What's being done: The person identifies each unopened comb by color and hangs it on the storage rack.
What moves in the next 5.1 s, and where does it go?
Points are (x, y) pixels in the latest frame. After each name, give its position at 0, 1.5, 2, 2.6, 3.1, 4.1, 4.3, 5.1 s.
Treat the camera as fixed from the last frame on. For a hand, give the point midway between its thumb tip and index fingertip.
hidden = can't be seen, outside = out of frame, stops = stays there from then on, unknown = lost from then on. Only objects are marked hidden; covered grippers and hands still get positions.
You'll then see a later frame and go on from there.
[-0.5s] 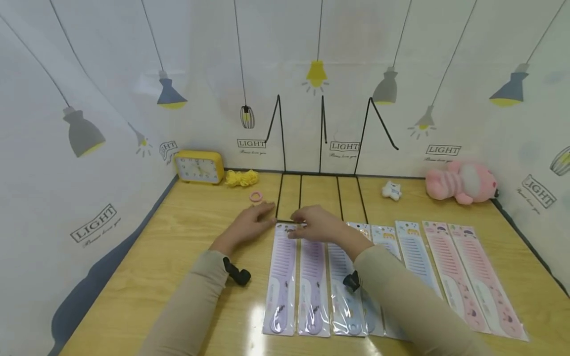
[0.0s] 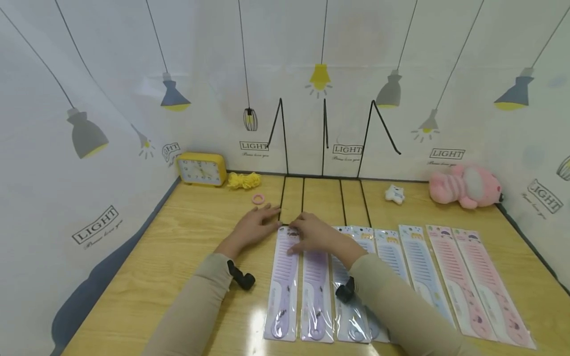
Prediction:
purple comb in clear packaging: (283, 282) (286, 274) (295, 225) (307, 199) (299, 186) (297, 184) (295, 180) (284, 161)
right hand: (289, 236) (296, 218) (310, 182) (304, 164) (278, 149) (274, 144) (276, 143) (279, 128)

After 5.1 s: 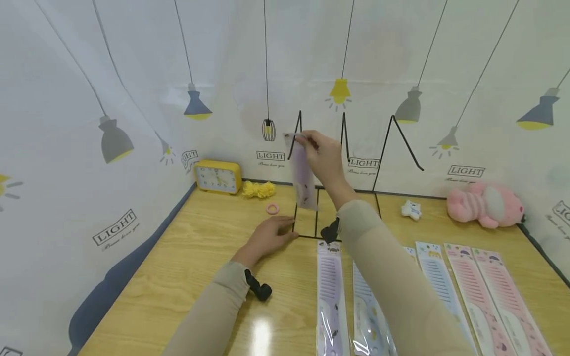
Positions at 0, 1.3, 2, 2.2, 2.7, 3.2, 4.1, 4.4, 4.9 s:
purple comb in clear packaging: (303, 173) (296, 160) stops
right hand: (298, 140) (303, 136) (318, 169) (326, 183) (330, 230) (332, 241) (327, 249) (329, 249) (329, 242)

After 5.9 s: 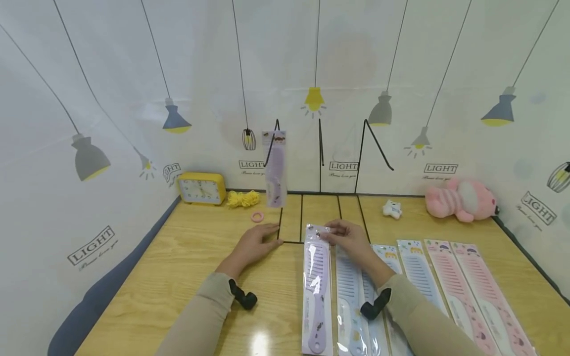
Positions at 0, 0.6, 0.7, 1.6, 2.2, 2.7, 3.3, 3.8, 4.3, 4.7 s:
purple comb in clear packaging: (317, 289) (317, 278) (315, 276) (329, 212) (286, 194) (287, 202) (286, 205) (283, 201) stops
right hand: (321, 229) (327, 218) (327, 216) (332, 179) (277, 171) (276, 170) (275, 170) (273, 164) stops

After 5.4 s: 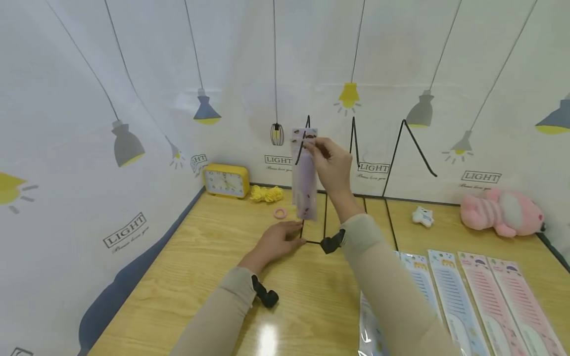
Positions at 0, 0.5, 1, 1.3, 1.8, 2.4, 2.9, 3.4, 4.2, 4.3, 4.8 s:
purple comb in clear packaging: (305, 181) (303, 173) stops
right hand: (307, 146) (311, 139) (313, 143) (314, 145) (317, 148) (320, 159) (318, 165) (331, 179) (368, 231) (371, 236) (373, 248)

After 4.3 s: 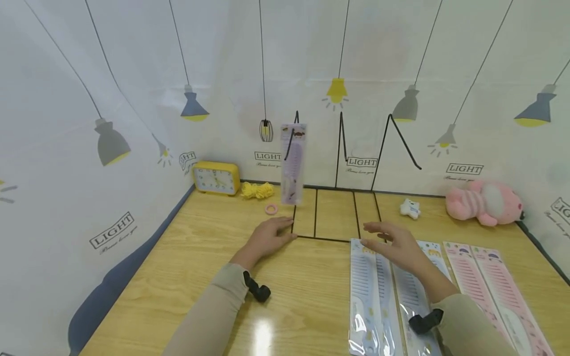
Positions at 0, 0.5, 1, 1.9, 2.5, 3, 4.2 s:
blue comb in clear packaging: (364, 298) (364, 298) (369, 300) (366, 299) (369, 296) (368, 287) (350, 214)
right hand: (360, 229) (363, 241) (362, 243) (364, 241) (367, 233) (366, 224) (357, 174)

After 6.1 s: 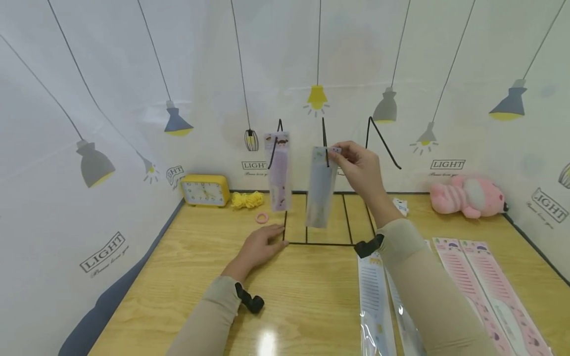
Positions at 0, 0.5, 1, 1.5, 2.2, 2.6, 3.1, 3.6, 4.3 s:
blue comb in clear packaging: (322, 188) (322, 167) stops
right hand: (328, 154) (328, 139) (328, 137) (337, 138) (355, 216) (365, 246) (367, 258) (365, 259) (367, 245)

